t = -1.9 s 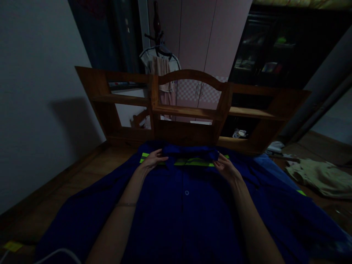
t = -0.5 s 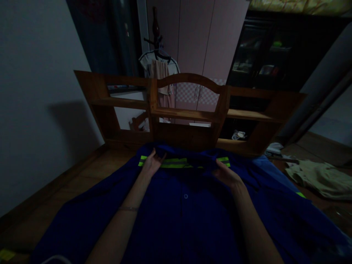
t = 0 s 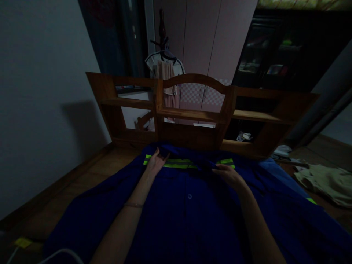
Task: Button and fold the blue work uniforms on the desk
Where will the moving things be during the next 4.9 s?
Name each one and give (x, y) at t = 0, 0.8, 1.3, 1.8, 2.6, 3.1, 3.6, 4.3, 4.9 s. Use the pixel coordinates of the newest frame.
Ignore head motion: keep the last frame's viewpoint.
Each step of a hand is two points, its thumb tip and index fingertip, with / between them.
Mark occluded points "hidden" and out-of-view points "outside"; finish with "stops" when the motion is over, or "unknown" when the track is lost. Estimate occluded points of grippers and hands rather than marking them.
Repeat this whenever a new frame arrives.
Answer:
dark blue work jacket with neon stripes: (189, 211) (189, 213) (189, 215) (189, 214) (189, 195) stops
left hand: (159, 149)/(159, 149) (160, 149)/(161, 147) (161, 149)/(162, 148) (167, 152)/(165, 149) (179, 147)/(175, 143) (181, 144)/(181, 145) unknown
right hand: (214, 172)/(215, 167) (205, 171)/(207, 163) (209, 165)/(210, 170) (211, 164)/(212, 159) (203, 146)/(205, 144) (196, 150)/(205, 141) (199, 151)/(204, 139) (197, 148)/(208, 139) (200, 147)/(207, 140)

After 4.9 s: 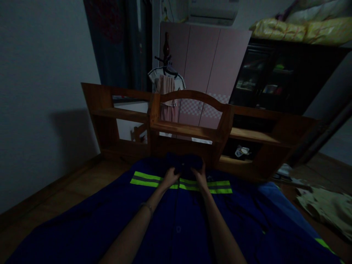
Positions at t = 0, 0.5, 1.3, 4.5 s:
dark blue work jacket with neon stripes: (179, 227) (179, 225) (182, 234) (180, 243)
left hand: (182, 173)/(180, 174) (182, 173)/(179, 173) (195, 187)/(195, 190) (152, 187)/(155, 185)
right hand: (194, 168)/(203, 159) (210, 194)/(212, 172) outside unknown

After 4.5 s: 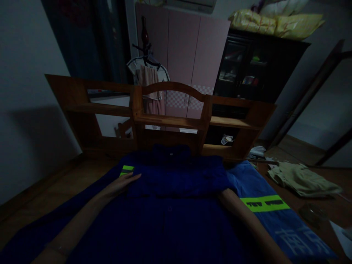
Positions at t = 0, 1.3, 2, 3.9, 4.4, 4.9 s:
left hand: (141, 175)/(144, 174) (135, 174)/(132, 171) (135, 172)/(135, 174) unknown

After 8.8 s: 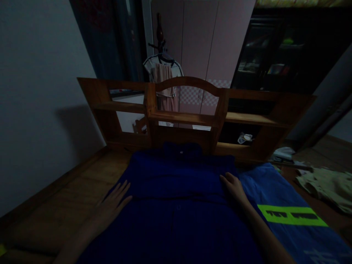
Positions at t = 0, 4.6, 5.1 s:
dark blue work jacket with neon stripes: (179, 213) hidden (184, 191)

